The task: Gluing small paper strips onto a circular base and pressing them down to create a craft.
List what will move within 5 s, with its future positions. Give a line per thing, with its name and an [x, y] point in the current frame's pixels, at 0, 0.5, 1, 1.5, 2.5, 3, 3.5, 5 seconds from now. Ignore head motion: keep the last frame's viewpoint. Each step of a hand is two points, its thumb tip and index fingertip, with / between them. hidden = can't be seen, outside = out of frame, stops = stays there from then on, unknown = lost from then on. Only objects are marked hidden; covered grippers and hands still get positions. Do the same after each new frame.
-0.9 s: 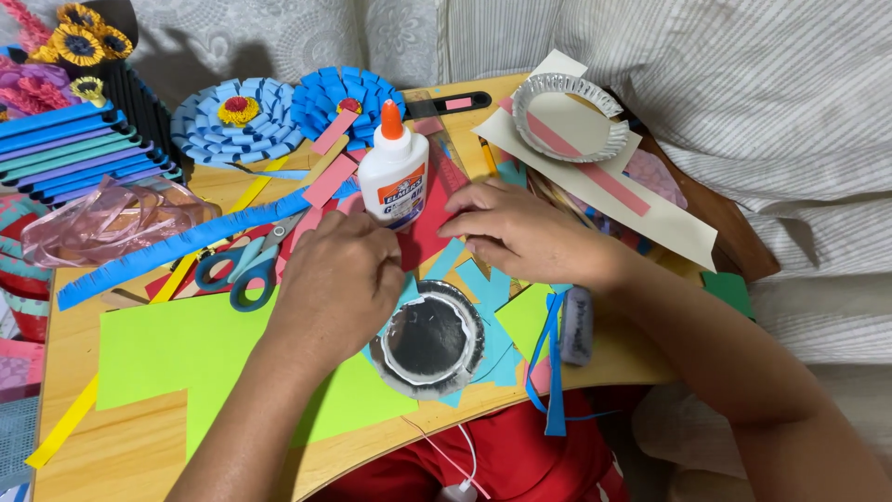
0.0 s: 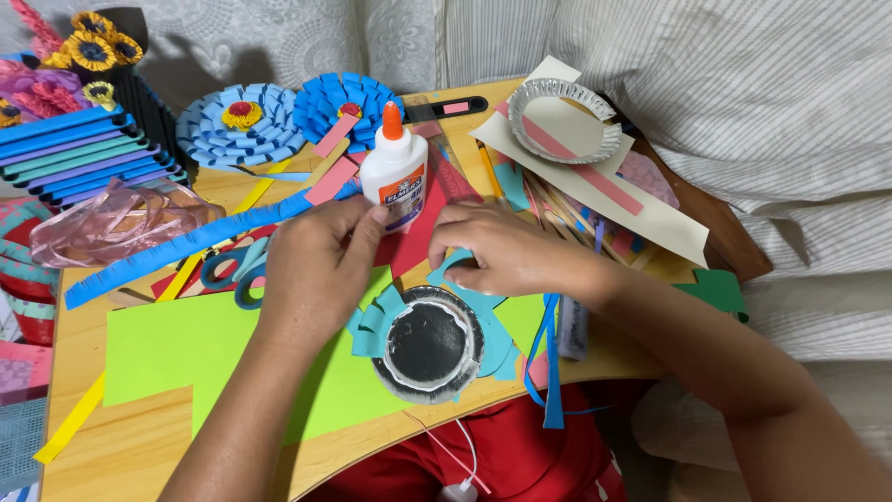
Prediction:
white glue bottle with orange cap: [394, 174] [392, 173] [391, 171] [354, 169] [341, 190] [338, 186] [305, 168] [305, 151]
small teal paper strip: [450, 264] [445, 268] [446, 265] [455, 260] [469, 264] [484, 233] [476, 227] [434, 260]
left hand: [377, 212]/[383, 240] [388, 216]/[353, 172] [402, 198]/[387, 180] [370, 194]/[361, 178] [299, 160]/[331, 165] [307, 167]/[319, 160] [304, 182]/[238, 114] [363, 192]/[277, 123]
right hand: [452, 273]/[440, 268] [451, 220]/[445, 221] [454, 266]/[419, 250] [447, 277]/[429, 271] [484, 264]/[481, 248] [493, 223]/[471, 213] [482, 223]/[480, 233] [448, 277]/[426, 252]

